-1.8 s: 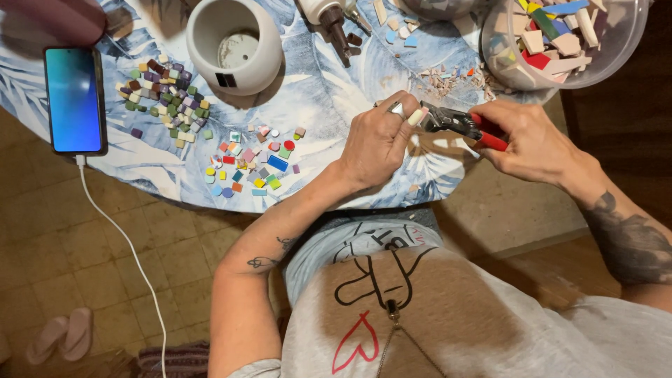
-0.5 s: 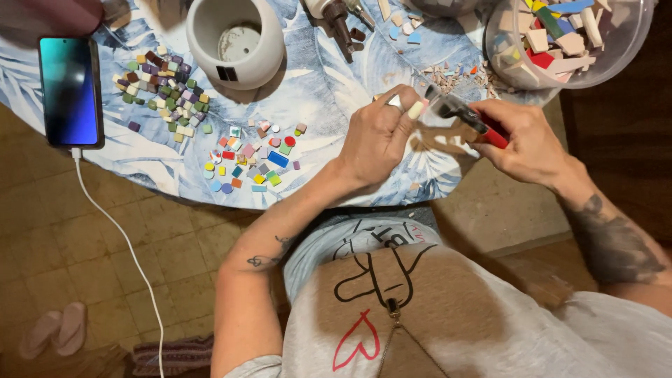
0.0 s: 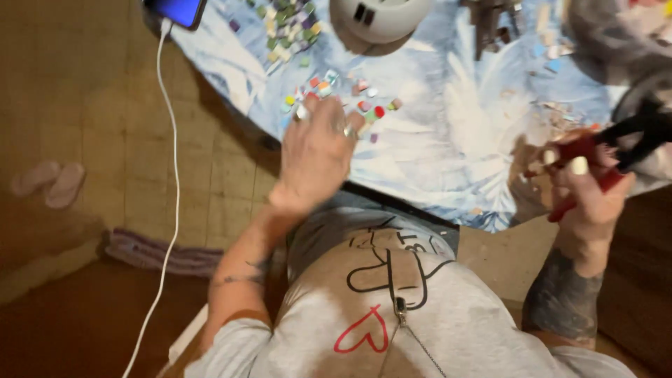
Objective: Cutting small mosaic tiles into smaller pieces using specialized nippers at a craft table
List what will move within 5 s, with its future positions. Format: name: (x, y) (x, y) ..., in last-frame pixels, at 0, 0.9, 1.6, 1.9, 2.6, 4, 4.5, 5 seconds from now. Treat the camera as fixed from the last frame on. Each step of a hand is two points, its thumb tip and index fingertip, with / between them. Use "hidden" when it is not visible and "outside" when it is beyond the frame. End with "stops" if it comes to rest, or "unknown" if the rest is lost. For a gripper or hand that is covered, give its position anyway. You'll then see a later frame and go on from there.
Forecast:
red-handled tile nippers: (620, 155) (583, 152) (553, 161) (523, 146) (495, 135) (478, 138) (479, 138) (490, 147)
left hand: (358, 124)/(358, 124) (355, 164)/(333, 161) (455, 142)/(460, 113) outside outside unknown
right hand: (571, 164)/(568, 143) (555, 160)/(553, 137) (519, 169)/(529, 151) (517, 163)/(528, 132) (493, 153)/(509, 124) (482, 158)/(496, 127) (484, 155)/(499, 134) (491, 164)/(508, 134)

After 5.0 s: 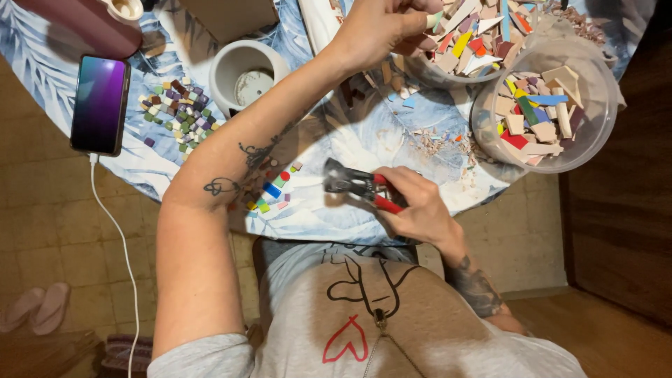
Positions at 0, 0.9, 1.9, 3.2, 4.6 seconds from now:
red-handled tile nippers: (366, 187) (389, 160) (342, 132) (340, 134) (351, 151)
pale green tile shard: (436, 20) (453, 4) hidden hidden hidden
left hand: (431, 24)/(440, 12) (416, 206)/(396, 169) (356, 155)/(365, 117) (356, 158)/(368, 121) (364, 177)/(381, 142)
right hand: (374, 199)/(375, 174) (382, 201)/(392, 133) (477, 32)/(465, 18) (453, 19)/outside outside

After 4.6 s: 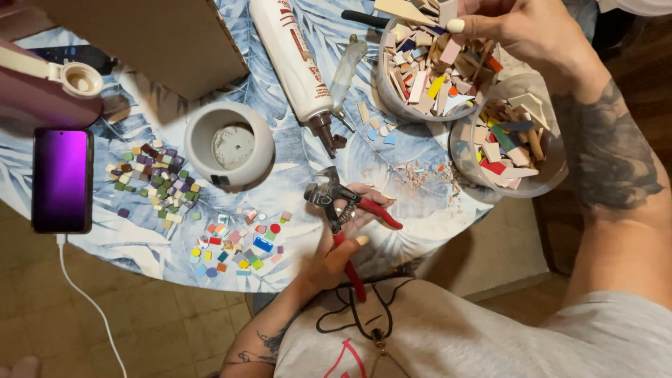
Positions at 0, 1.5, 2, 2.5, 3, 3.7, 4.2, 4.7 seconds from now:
red-handled tile nippers: (345, 212) (347, 242) (338, 239) (424, 241) (398, 208) (393, 212) stops
pink tile strip: (448, 13) (375, 200) (345, 196) (326, 236) (340, 236) (335, 229) (325, 233) (334, 225)
left hand: (363, 238)/(374, 198) (359, 284)/(376, 209) (362, 261)/(359, 262) (311, 275)/(321, 233) (299, 278)/(331, 232) (304, 273)/(331, 228) (305, 271)/(321, 236) (325, 228)/(341, 201)
right hand: (449, 25)/(456, 31) (392, 201)/(402, 183) (351, 320)/(371, 236) (405, 259)/(400, 231) (419, 229)/(405, 200) (422, 233)/(397, 201) (416, 234)/(397, 205) (428, 237)/(401, 209)

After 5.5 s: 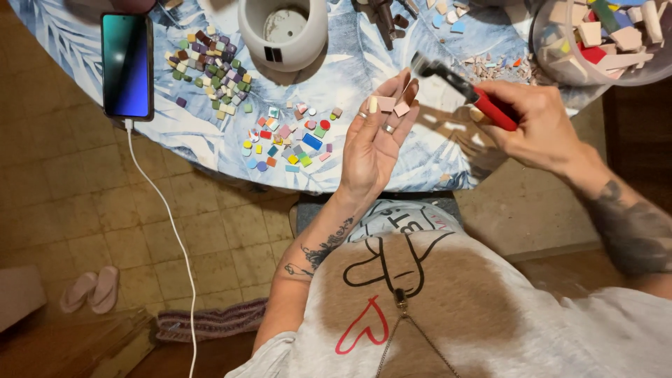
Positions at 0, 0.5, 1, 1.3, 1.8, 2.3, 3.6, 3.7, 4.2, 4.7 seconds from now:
red-handled tile nippers: (467, 92) (493, 105) (573, 84) (310, 87) (396, 111) (421, 115) (430, 101) stops
pink tile strip: (385, 104) (444, 101) hidden hidden hidden hidden hidden hidden hidden hidden
left hand: (376, 104)/(397, 82) (441, 93)/(464, 83) (518, 158)/(533, 125) (474, 220)/(488, 217) (433, 204)/(427, 205) (419, 119)/(430, 110) (403, 95)/(427, 79) (404, 95)/(428, 79) (399, 95)/(422, 73) (405, 100)/(429, 80)
right hand: (480, 120)/(472, 93) (465, 124)/(492, 98) (522, 114)/(519, 75) (329, 129)/(328, 97) (406, 141)/(413, 94) (428, 121)/(452, 75) outside outside outside outside

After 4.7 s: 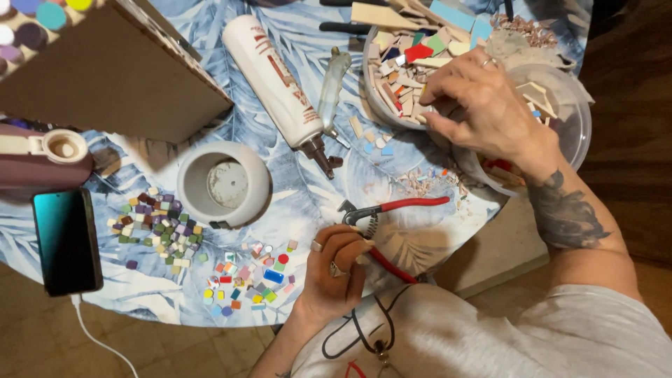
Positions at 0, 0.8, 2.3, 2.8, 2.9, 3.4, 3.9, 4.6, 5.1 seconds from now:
orange square tile: hidden (441, 91) hidden hidden hidden (366, 196) (311, 247) (294, 272) (247, 290)
left hand: (350, 257)/(366, 246) (355, 262)/(374, 251) (354, 286)/(351, 283) (356, 295)/(350, 295) (357, 298)/(356, 292) (383, 313)/(386, 299) (385, 311)/(387, 299) (396, 338)/(399, 325) (397, 337)/(389, 325)
right hand: (422, 116)/(429, 100) (445, 93)/(456, 94) unknown

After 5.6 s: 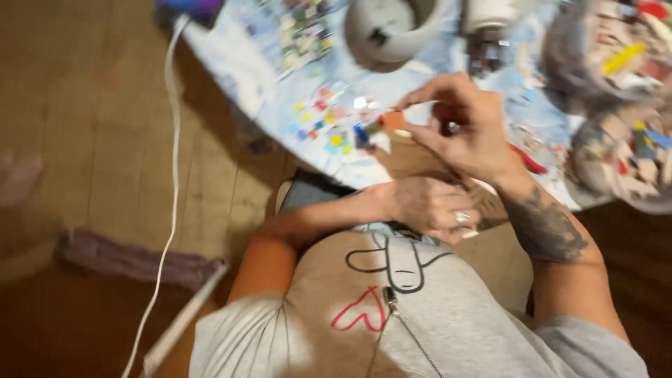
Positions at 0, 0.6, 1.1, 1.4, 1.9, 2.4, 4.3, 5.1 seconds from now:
bunch of long cream tile shards: hidden hidden outside outside hidden hidden (666, 155) hidden
left hand: (472, 231)/(469, 221) (496, 166)/(512, 157) (473, 165)/(502, 156) (478, 163)/(500, 158) (485, 167)/(498, 166) (477, 168)/(497, 167) stops
right hand: (404, 127)/(420, 101) outside outside outside unknown

